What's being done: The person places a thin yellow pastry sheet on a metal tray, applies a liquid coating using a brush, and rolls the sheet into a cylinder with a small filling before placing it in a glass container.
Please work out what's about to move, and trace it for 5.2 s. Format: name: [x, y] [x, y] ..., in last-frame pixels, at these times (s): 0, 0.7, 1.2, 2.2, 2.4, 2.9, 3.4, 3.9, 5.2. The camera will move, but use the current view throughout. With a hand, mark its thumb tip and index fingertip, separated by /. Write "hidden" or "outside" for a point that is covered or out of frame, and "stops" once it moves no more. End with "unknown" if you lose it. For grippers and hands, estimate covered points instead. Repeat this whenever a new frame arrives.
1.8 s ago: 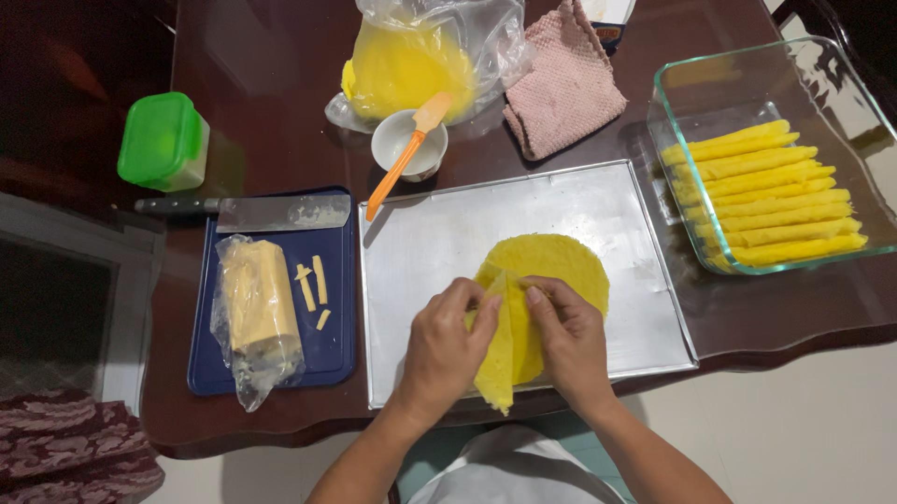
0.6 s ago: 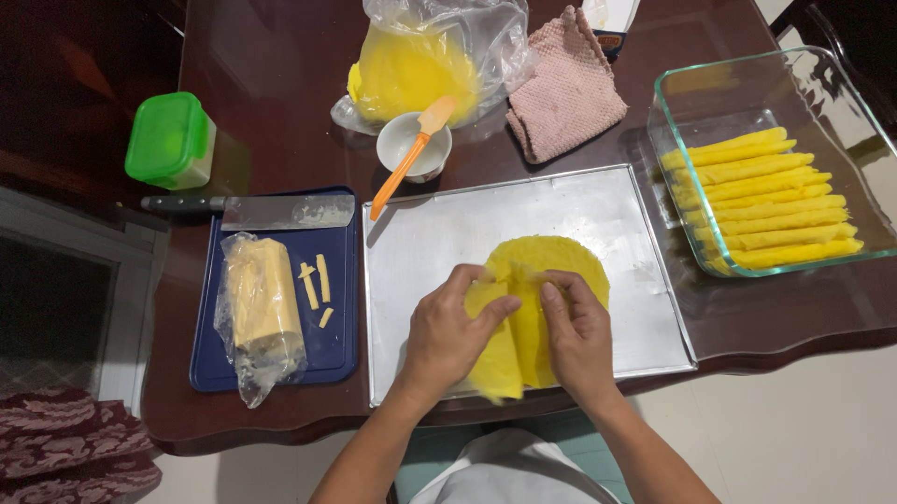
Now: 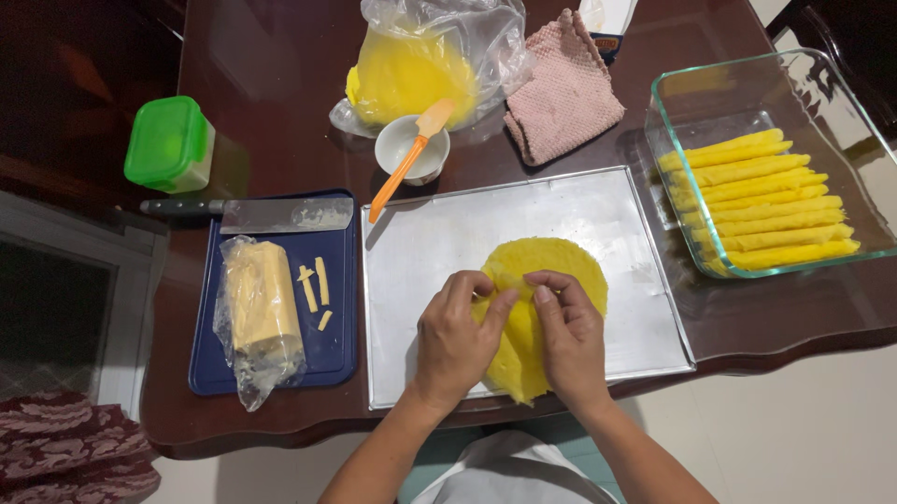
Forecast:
thin yellow pastry sheet: [502, 347] [502, 333] [498, 340] [484, 332] [472, 319] [453, 297] [448, 309] [450, 319] [232, 32]
thin yellow pastry sheet: [530, 339] [539, 324] [533, 324] [538, 312] [542, 302] [549, 278] [568, 284] [564, 287] [286, 75]
left hand: [505, 292]/[486, 285] [470, 282]/[471, 288] [488, 279]/[488, 279] [465, 278]/[474, 282] [447, 275]/[457, 278] [414, 272]/[423, 276] [409, 274]/[411, 276] [442, 289]/[445, 262] [241, 37]/outside
right hand: [542, 293]/[529, 281] [566, 286]/[555, 273] [561, 289]/[549, 276] [585, 279]/[579, 257] [597, 276]/[591, 253] [616, 276]/[610, 252] [639, 275]/[631, 254] [589, 272]/[588, 234] [555, 215]/[564, 130]

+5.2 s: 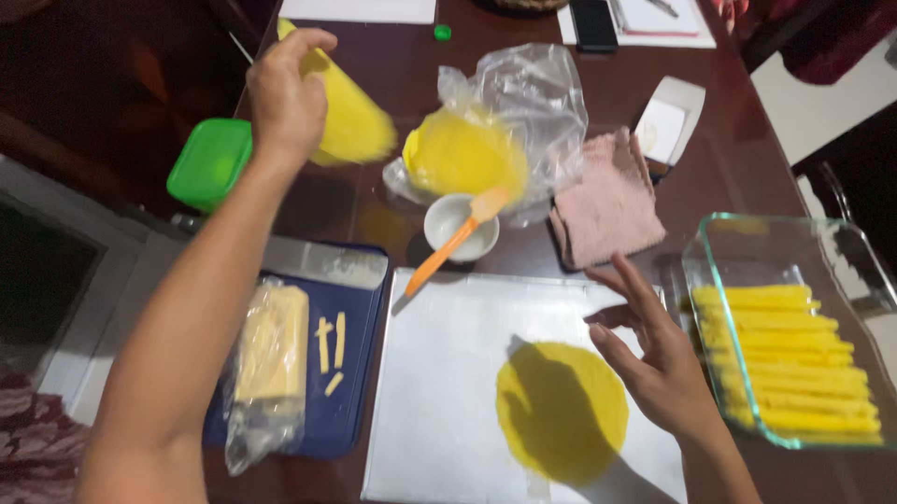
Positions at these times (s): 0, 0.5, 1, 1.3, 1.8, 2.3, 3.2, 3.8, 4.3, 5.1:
thin yellow pastry sheet: [341, 112] [453, 155] [468, 162] stops
thin yellow pastry sheet: [350, 123] [464, 174] [474, 178] hidden hidden hidden hidden hidden hidden hidden
thin yellow pastry sheet: [562, 410] [562, 410] [562, 410] [562, 410] [562, 410] [550, 401] [556, 388] [553, 387] stops
thin yellow pastry sheet: [562, 410] [562, 410] [562, 410] [562, 410] [562, 410] [550, 401] [556, 388] [553, 387] stops
left hand: [318, 80]/[329, 47] [445, 121]/[446, 115] [450, 116]/[462, 135] [411, 78]/[401, 88] [497, 276]/[499, 251] [545, 479]/[550, 467] [565, 464]/[559, 459] [569, 450]/[557, 446] [571, 454]/[563, 448] [569, 451]/[553, 442]
right hand: [589, 336]/[616, 255] [575, 332]/[583, 271] [576, 323]/[578, 274] [583, 318]/[583, 273] [642, 396]/[640, 353] [663, 494]/[646, 442] [575, 444]/[569, 440] [572, 441]/[568, 440] [577, 441]/[575, 440] [570, 435]/[569, 434]

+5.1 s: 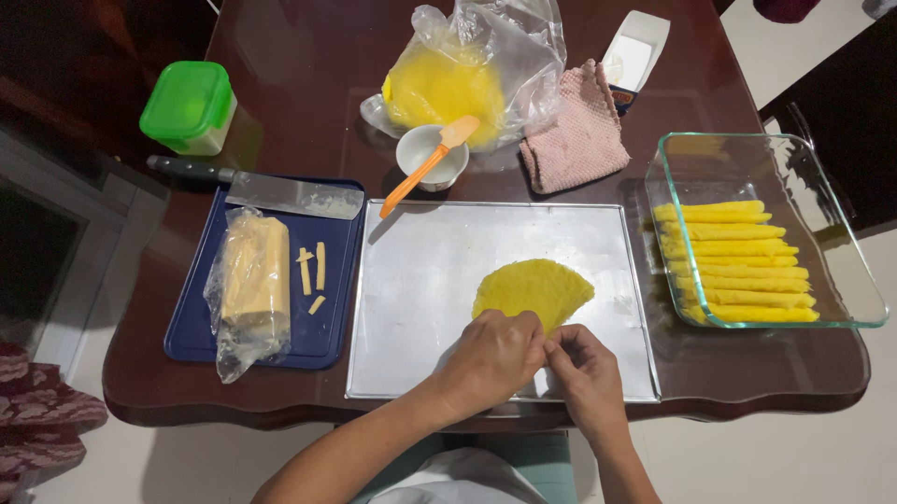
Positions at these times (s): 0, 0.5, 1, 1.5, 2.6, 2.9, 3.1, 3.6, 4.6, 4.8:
thin yellow pastry sheet: [531, 297] [530, 292] [520, 291] [518, 285] [514, 293] [514, 295] [513, 296] [507, 293] [498, 294] [493, 295]
left hand: [544, 344]/[530, 340] [534, 332]/[533, 325] [530, 313]/[523, 315] [541, 321]/[534, 321] [526, 307]/[520, 311] [518, 303]/[513, 307] [510, 301]/[505, 304] [529, 304]/[500, 264] [499, 287]/[498, 297] [485, 284]/[495, 294]
right hand: [549, 344]/[548, 345] [548, 331]/[543, 331] [546, 321]/[537, 321] [550, 326]/[546, 321] [561, 320]/[553, 320] [565, 318]/[554, 316] [566, 317]/[555, 314] [535, 317]/[527, 309] [562, 297]/[531, 281] [563, 299]/[531, 283]

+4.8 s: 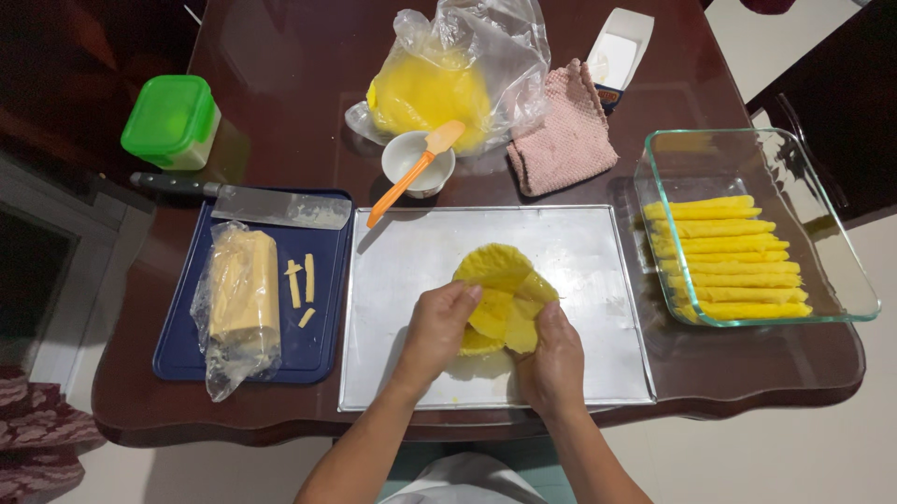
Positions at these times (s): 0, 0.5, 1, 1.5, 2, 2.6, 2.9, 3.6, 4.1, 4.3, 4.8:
orange silicone brush: [416, 169] [416, 169] [416, 169] [416, 169] [416, 169] [416, 169] [416, 169] [416, 169] [415, 167] [414, 158] [364, 139]
thin yellow pastry sheet: [486, 300] [489, 287] [479, 316] [438, 290] [418, 281] [281, 129] outside [437, 107] stops
thin yellow pastry sheet: [519, 302] [507, 305] [521, 322] [528, 308] [535, 309] [543, 317] [542, 320] [504, 318] [485, 308] stops
left hand: [477, 290]/[488, 299] [495, 282]/[490, 264] [467, 272]/[472, 267] [402, 257]/[405, 257] [372, 253]/[376, 261] [266, 77]/[258, 57] [343, 11]/outside [411, 80]/[405, 88] [416, 177]/[396, 179] [406, 166]/[391, 166] [355, 122]/[344, 119]
right hand: [556, 302]/[523, 287] [512, 310]/[509, 284] [556, 289]/[529, 276] [583, 297]/[552, 279] [599, 304]/[571, 285] [593, 308]/[573, 297] [587, 319]/[570, 302] [555, 304]/[532, 298] [558, 331]/[552, 306] [544, 351]/[536, 325] [523, 375]/[521, 340]

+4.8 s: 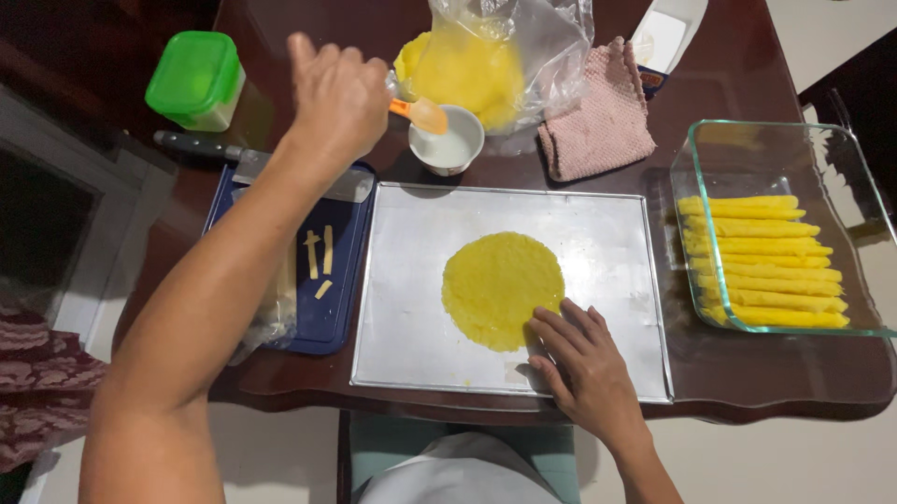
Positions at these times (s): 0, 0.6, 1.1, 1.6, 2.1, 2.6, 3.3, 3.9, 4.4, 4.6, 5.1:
orange silicone brush: [392, 106] [426, 118] [430, 122] [513, 215] [480, 202] [438, 127] [408, 121] [420, 125] [454, 221] [434, 225] [427, 232]
left hand: [383, 88]/[372, 85] [417, 79]/[409, 84] [416, 80]/[407, 87] [502, 202]/[491, 194] [473, 188]/[464, 191] [416, 114]/[415, 122] [399, 73]/[392, 74] [403, 83]/[393, 85] [446, 216]/[418, 198] [432, 219]/[411, 209] [419, 227]/[393, 222]
right hand: [536, 358]/[537, 323] [534, 356]/[537, 319] [521, 361]/[535, 310] [521, 351]/[542, 301] [521, 351]/[542, 303] [523, 352]/[543, 301] [523, 350]/[541, 300] [524, 348]/[540, 300] [514, 358]/[525, 311] stops

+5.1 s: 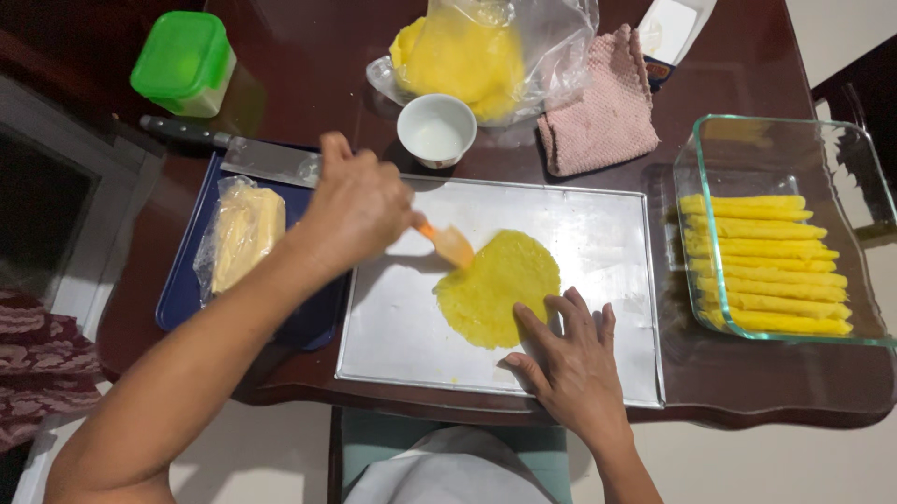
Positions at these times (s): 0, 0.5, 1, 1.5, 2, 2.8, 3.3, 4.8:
orange silicone brush: [421, 225] [469, 226] [419, 214] [422, 217] [421, 217] [419, 216] [430, 198] [408, 126]
left hand: [413, 221]/[388, 215] [466, 215]/[443, 205] [423, 211]/[401, 201] [422, 210]/[393, 200] [399, 72]/[390, 74] [410, 207]/[388, 199] [428, 200]/[400, 189] [396, 66]/[384, 72]
right hand: [508, 357]/[521, 310] [508, 356]/[522, 308] [498, 357]/[516, 308] [484, 356]/[508, 303] [483, 327]/[500, 283] [496, 320]/[503, 283] [497, 319]/[503, 285] [494, 314]/[497, 280]

